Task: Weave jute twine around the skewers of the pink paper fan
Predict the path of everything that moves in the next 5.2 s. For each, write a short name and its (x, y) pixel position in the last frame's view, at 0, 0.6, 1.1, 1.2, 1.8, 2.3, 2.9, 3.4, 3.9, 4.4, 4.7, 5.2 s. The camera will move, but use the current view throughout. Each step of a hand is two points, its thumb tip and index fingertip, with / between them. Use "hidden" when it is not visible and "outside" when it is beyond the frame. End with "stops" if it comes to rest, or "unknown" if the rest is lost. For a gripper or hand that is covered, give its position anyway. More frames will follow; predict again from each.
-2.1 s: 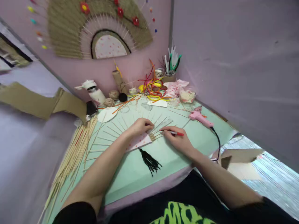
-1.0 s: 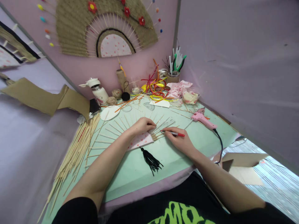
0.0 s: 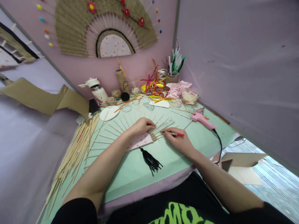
clear plastic ruler: (163, 125) (162, 125) (158, 121) (157, 121) (160, 122) stops
left hand: (154, 128)/(156, 128) (155, 128)/(156, 128) (151, 122)/(152, 121) (149, 122)/(150, 121) (151, 125)/(152, 125) stops

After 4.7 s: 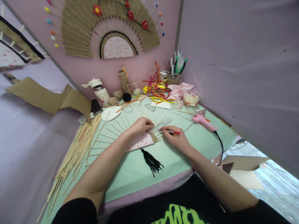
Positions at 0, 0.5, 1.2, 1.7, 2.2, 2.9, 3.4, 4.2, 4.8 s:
red marker pen: (170, 131) (170, 132) (170, 131) (175, 127) (167, 127) stops
right hand: (165, 131)/(160, 130) (165, 131)/(160, 130) (165, 131)/(160, 131) (168, 124)/(164, 123) (162, 127)/(157, 128) (162, 130)/(157, 131) (161, 129)/(157, 128) stops

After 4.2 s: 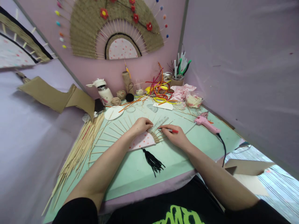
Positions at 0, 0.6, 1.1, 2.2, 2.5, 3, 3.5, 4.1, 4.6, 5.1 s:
red marker pen: (169, 130) (169, 130) (169, 130) (170, 123) (167, 126) stops
clear plastic ruler: (160, 123) (160, 123) (160, 123) (155, 120) stops
right hand: (164, 129)/(159, 128) (164, 129)/(159, 129) (164, 129)/(159, 129) (164, 122)/(159, 122) (162, 126)/(156, 128) (162, 128)/(156, 129) (162, 127)/(157, 128) stops

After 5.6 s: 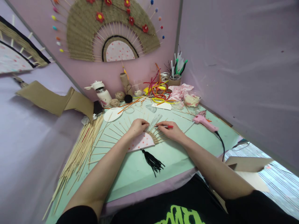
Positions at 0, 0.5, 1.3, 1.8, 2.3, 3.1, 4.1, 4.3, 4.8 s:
red marker pen: (165, 126) (164, 126) (164, 127) (165, 126) (170, 121) (160, 126) stops
right hand: (159, 127)/(155, 127) (159, 127)/(155, 127) (159, 127)/(155, 127) (161, 126)/(156, 126) (165, 120)/(159, 119) (156, 126)/(152, 128) (157, 127)/(152, 128) (157, 126)/(152, 127) (157, 124)/(153, 125)

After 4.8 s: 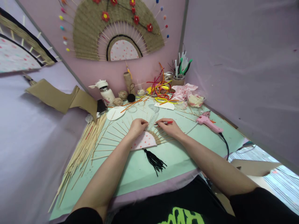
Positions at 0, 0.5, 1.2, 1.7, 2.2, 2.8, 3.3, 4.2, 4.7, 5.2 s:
red marker pen: (164, 123) (163, 123) (163, 123) (163, 123) (163, 123) (166, 121) (158, 124) (159, 126) stops
left hand: (147, 124)/(148, 124) (147, 125)/(149, 125) (147, 125)/(149, 125) (147, 125)/(149, 125) (147, 124)/(149, 125) (142, 120)/(143, 121) (143, 123)/(144, 123) (143, 125)/(144, 125) stops
right hand: (160, 123)/(155, 124) (159, 123)/(154, 124) (159, 123)/(154, 125) (159, 123)/(154, 124) (159, 124)/(155, 125) (161, 120)/(156, 120) (153, 124)/(149, 126) (154, 127)/(150, 129) (154, 125)/(150, 127) (153, 126)/(148, 125)

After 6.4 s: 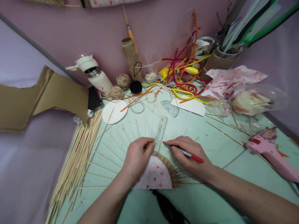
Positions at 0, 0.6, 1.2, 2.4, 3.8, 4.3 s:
red marker pen: (184, 152) (183, 151) (183, 151) (184, 151) outside outside
clear plastic ruler: (160, 134) (160, 134) (160, 134) (160, 134) (134, 136) (136, 136)
left hand: (153, 143)/(156, 142) (153, 143)/(156, 142) (153, 143)/(156, 142) (154, 143)/(156, 142) (131, 151)/(130, 147) (131, 152)/(132, 148)
right hand: (174, 146)/(165, 145) (172, 147)/(165, 145) (173, 146)/(165, 145) (173, 146)/(166, 145) outside (261, 151)/(249, 147)

